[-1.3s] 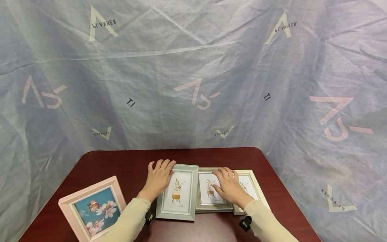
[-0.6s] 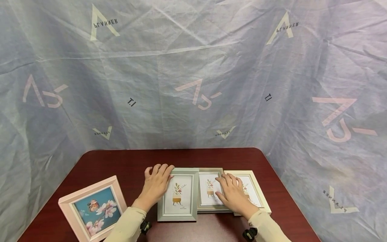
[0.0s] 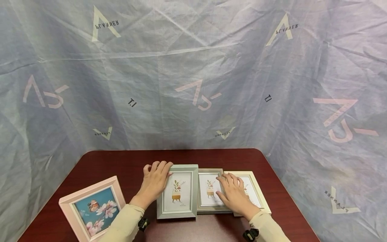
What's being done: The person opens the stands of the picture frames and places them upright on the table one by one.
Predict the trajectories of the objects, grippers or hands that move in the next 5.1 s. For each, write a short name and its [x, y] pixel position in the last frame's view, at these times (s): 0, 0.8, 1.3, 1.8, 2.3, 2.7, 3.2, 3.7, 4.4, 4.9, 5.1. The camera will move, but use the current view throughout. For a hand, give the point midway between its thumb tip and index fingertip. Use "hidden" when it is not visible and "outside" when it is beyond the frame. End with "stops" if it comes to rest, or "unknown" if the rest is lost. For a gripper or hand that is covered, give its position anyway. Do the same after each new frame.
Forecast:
pale green picture frame: [177, 191] [178, 180] [179, 179] [178, 183] [178, 188] [179, 189] [181, 183] [184, 183] [187, 184] [191, 186] [192, 187]
left hand: [173, 169] [173, 159] [175, 157] [180, 158] [187, 168] [189, 172] [184, 174] [176, 174] [172, 172] stops
right hand: [218, 186] [219, 181] [218, 181] [219, 182] [221, 183] [222, 184] [222, 184] [226, 185] [231, 184] [226, 181] [224, 179]

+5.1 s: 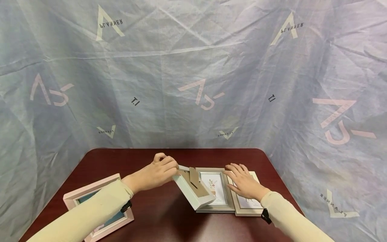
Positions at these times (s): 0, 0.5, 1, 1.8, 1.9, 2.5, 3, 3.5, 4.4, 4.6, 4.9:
left hand: [175, 174] [178, 176] [180, 176] stops
right hand: [226, 179] [218, 178] [207, 174] [200, 173] [200, 173] [203, 168] [207, 164] [205, 166] [205, 167] [208, 165] [217, 163]

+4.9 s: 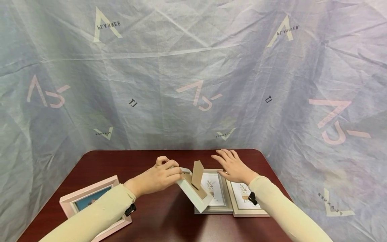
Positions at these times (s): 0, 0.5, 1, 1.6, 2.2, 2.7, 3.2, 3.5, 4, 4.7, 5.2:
pale green picture frame: [193, 189] [192, 187] [190, 186] [190, 181] [188, 177] stops
left hand: [181, 178] [180, 178] [179, 179] [181, 173] [182, 166] [182, 161] stops
right hand: [215, 164] [227, 166] [233, 174] [232, 174] [231, 177] [226, 183] [224, 188] [220, 188] [211, 186] [205, 185] [205, 186]

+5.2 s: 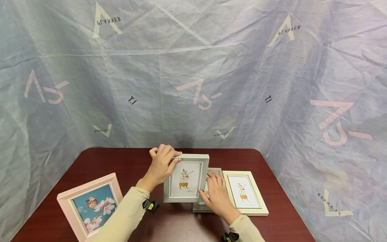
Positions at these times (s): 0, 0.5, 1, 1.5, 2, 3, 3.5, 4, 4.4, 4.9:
pale green picture frame: [186, 178] [179, 174] [172, 169] [165, 170] [162, 173] [160, 175] stops
left hand: [182, 158] [176, 152] [168, 148] [162, 149] [159, 153] [155, 155] [154, 156] [154, 156] [155, 156] [161, 156]
right hand: [203, 185] [197, 180] [189, 175] [181, 174] [178, 178] [177, 180] [176, 181] [176, 181] [177, 181] [184, 179]

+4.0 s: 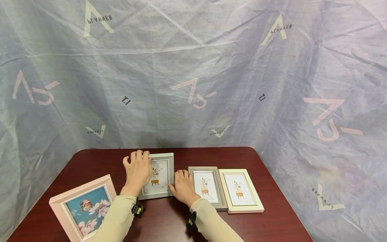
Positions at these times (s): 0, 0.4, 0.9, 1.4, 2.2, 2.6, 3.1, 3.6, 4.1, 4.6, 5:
left hand: [149, 157] [150, 156] [157, 157] [166, 162] [180, 176] [184, 185] [185, 192] [185, 196] [186, 197] [185, 196] [183, 190]
right hand: [172, 181] [173, 181] [180, 179] [187, 178] [200, 172] [202, 172] [204, 170] [206, 170] stops

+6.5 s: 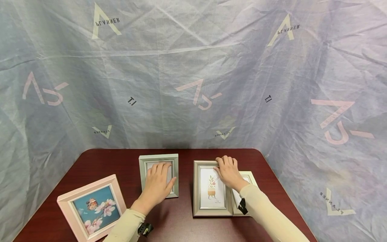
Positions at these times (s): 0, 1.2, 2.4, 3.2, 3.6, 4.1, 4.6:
left hand: [174, 172] [168, 165] [169, 162] [169, 163] [171, 164] stops
right hand: [216, 165] [217, 167] [215, 164] [212, 174] [213, 180] [217, 181] [219, 179]

